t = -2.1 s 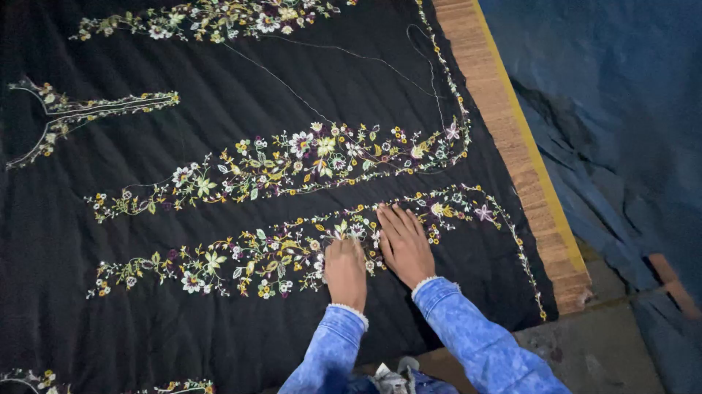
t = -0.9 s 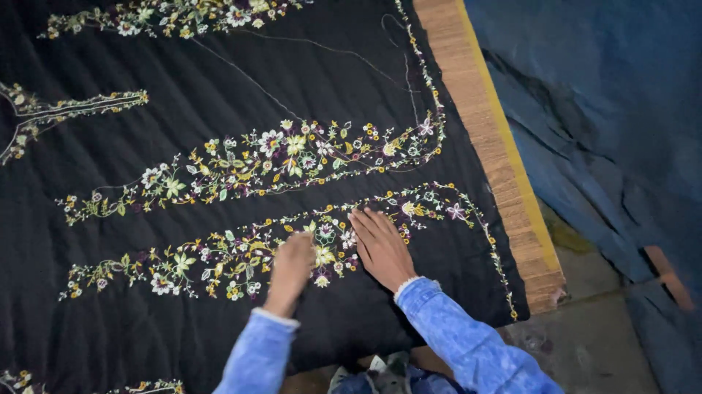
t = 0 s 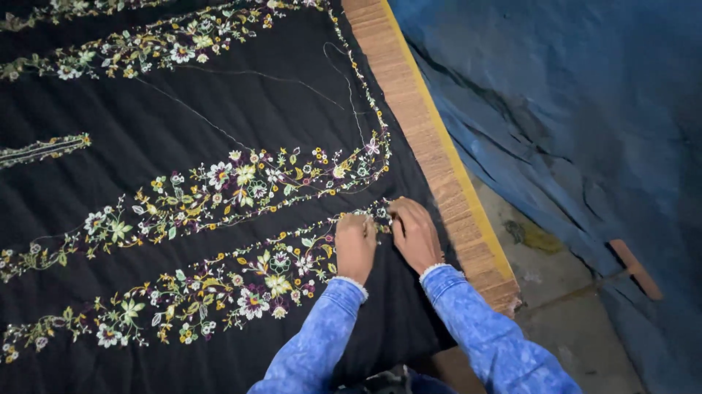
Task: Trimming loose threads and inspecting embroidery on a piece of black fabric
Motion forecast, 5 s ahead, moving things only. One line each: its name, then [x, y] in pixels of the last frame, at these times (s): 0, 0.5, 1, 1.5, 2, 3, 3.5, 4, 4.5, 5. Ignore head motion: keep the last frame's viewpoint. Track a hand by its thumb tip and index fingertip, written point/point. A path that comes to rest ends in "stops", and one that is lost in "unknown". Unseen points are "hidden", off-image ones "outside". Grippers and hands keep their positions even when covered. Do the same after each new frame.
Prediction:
small tuft of loose white threads: hidden hidden hidden hidden hidden hidden [350, 200] [364, 202] [379, 204] [393, 206]
left hand: [370, 221]/[368, 225] [383, 217]/[384, 224] [370, 234]/[368, 247] [317, 237]/[323, 253] [347, 232]/[350, 235] [400, 233]/[394, 235] [366, 209]/[358, 218] [400, 236]/[396, 234] [381, 234]/[371, 243] [417, 229]/[404, 221]
right hand: [395, 219]/[388, 210] [395, 223]/[380, 205] [395, 220]/[379, 209] [402, 224]/[389, 204] [402, 237]/[397, 215] [410, 232]/[407, 212] [421, 237]/[412, 216] [427, 240]/[417, 221] stops

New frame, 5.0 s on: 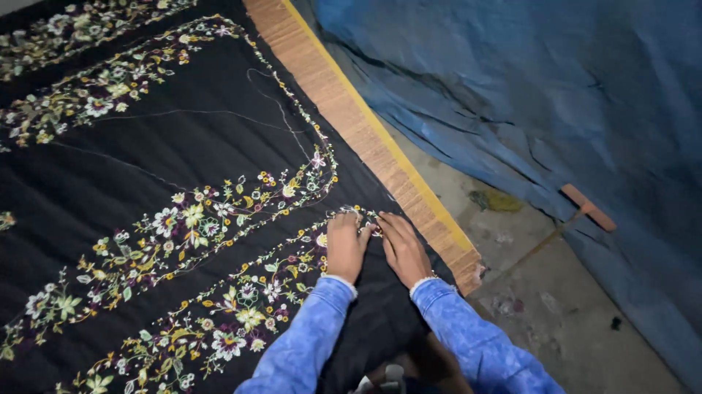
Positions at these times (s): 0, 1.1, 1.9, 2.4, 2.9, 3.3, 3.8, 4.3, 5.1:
small tuft of loose white threads: [347, 211] [333, 225] [340, 224] [321, 222] [295, 235] [321, 239] [278, 287] outside outside
left hand: [375, 228]/[361, 223] [331, 236]/[330, 234] [342, 226]/[341, 227] [324, 229]/[322, 228] [300, 239]/[298, 238] [331, 247]/[330, 243] [283, 289]/[280, 282] outside outside
right hand: [385, 234]/[376, 221] [389, 237]/[377, 218] [390, 238]/[377, 218] [395, 214]/[390, 202] [402, 198]/[405, 198] [387, 224]/[386, 223] [280, 291]/[276, 292] outside outside

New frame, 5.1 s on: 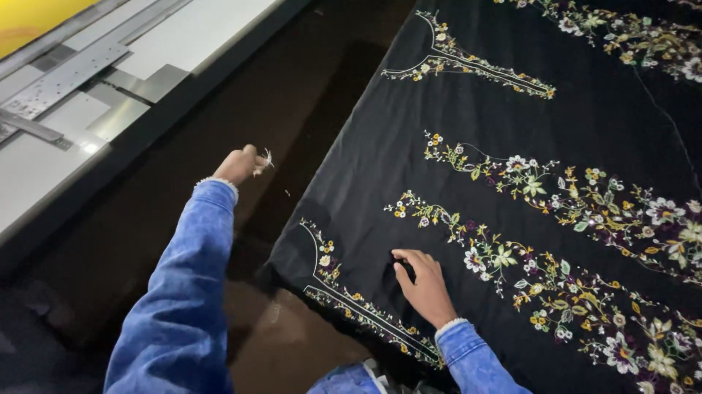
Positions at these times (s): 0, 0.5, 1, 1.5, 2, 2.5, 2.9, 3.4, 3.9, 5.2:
small tuft of loose white threads: [268, 160] [294, 184] hidden hidden hidden hidden hidden hidden hidden hidden
left hand: [257, 151]/[267, 163] [283, 150]/[270, 157] [445, 237]/[443, 218] [594, 335]/[575, 299] [649, 356]/[650, 347] [657, 356]/[647, 348] [665, 338]/[650, 333] [643, 347]/[646, 344] [648, 345]/[665, 340] [646, 345]/[653, 344]
right hand: [396, 266]/[391, 254] [405, 269]/[399, 257] [497, 298]/[499, 282] [658, 386]/[661, 367] outside outside [696, 381]/[694, 348] [685, 376]/[690, 343] [682, 373]/[683, 344] [688, 375]/[687, 343]

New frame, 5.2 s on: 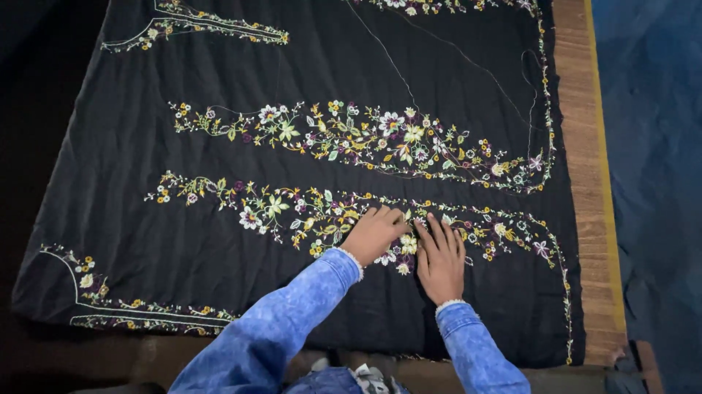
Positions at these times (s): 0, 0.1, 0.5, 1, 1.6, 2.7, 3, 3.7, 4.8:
left hand: [399, 234]/[402, 231] [400, 234]/[403, 235] [406, 237]/[401, 230] [395, 237]/[403, 236] [403, 254]/[403, 250] [410, 267]/[399, 262] [383, 232]/[378, 232] [417, 259]/[417, 257] [405, 251]/[400, 254]
right hand: [422, 245]/[416, 221] [422, 246]/[416, 221] [423, 246]/[415, 222] [423, 245]/[416, 221] [424, 245]/[418, 221] [425, 247]/[421, 223] [427, 247]/[422, 223] [442, 251]/[437, 227] [438, 258]/[436, 229]

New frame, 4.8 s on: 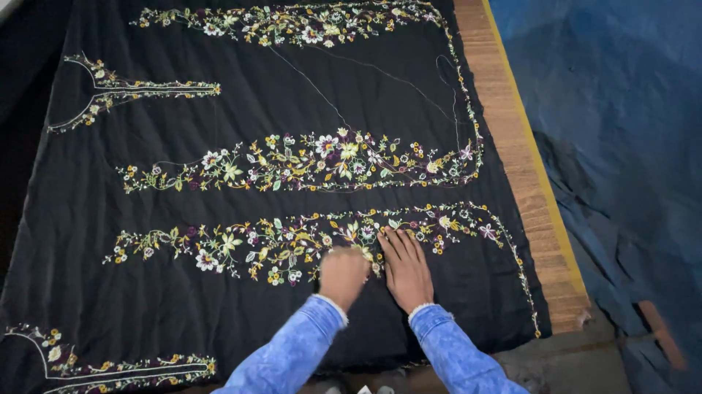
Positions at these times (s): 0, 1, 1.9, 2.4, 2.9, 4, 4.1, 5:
left hand: [360, 261]/[356, 265] [354, 253]/[355, 252] [315, 213]/[309, 216] [341, 263]/[347, 257] [348, 265]/[347, 256] [326, 250]/[333, 247] [325, 251]/[334, 245] [337, 253]/[332, 245]

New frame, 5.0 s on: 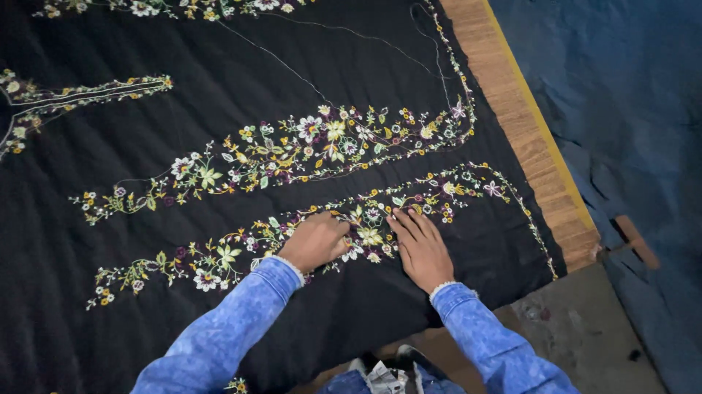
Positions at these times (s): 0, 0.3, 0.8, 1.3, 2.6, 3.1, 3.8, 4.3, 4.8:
left hand: [348, 243]/[341, 236] [287, 183]/[278, 182] [342, 250]/[345, 247] [351, 255]/[353, 250] [346, 256]/[353, 252] [350, 263]/[342, 255] [358, 255]/[352, 250] [358, 257]/[355, 248] [346, 244]/[348, 246]

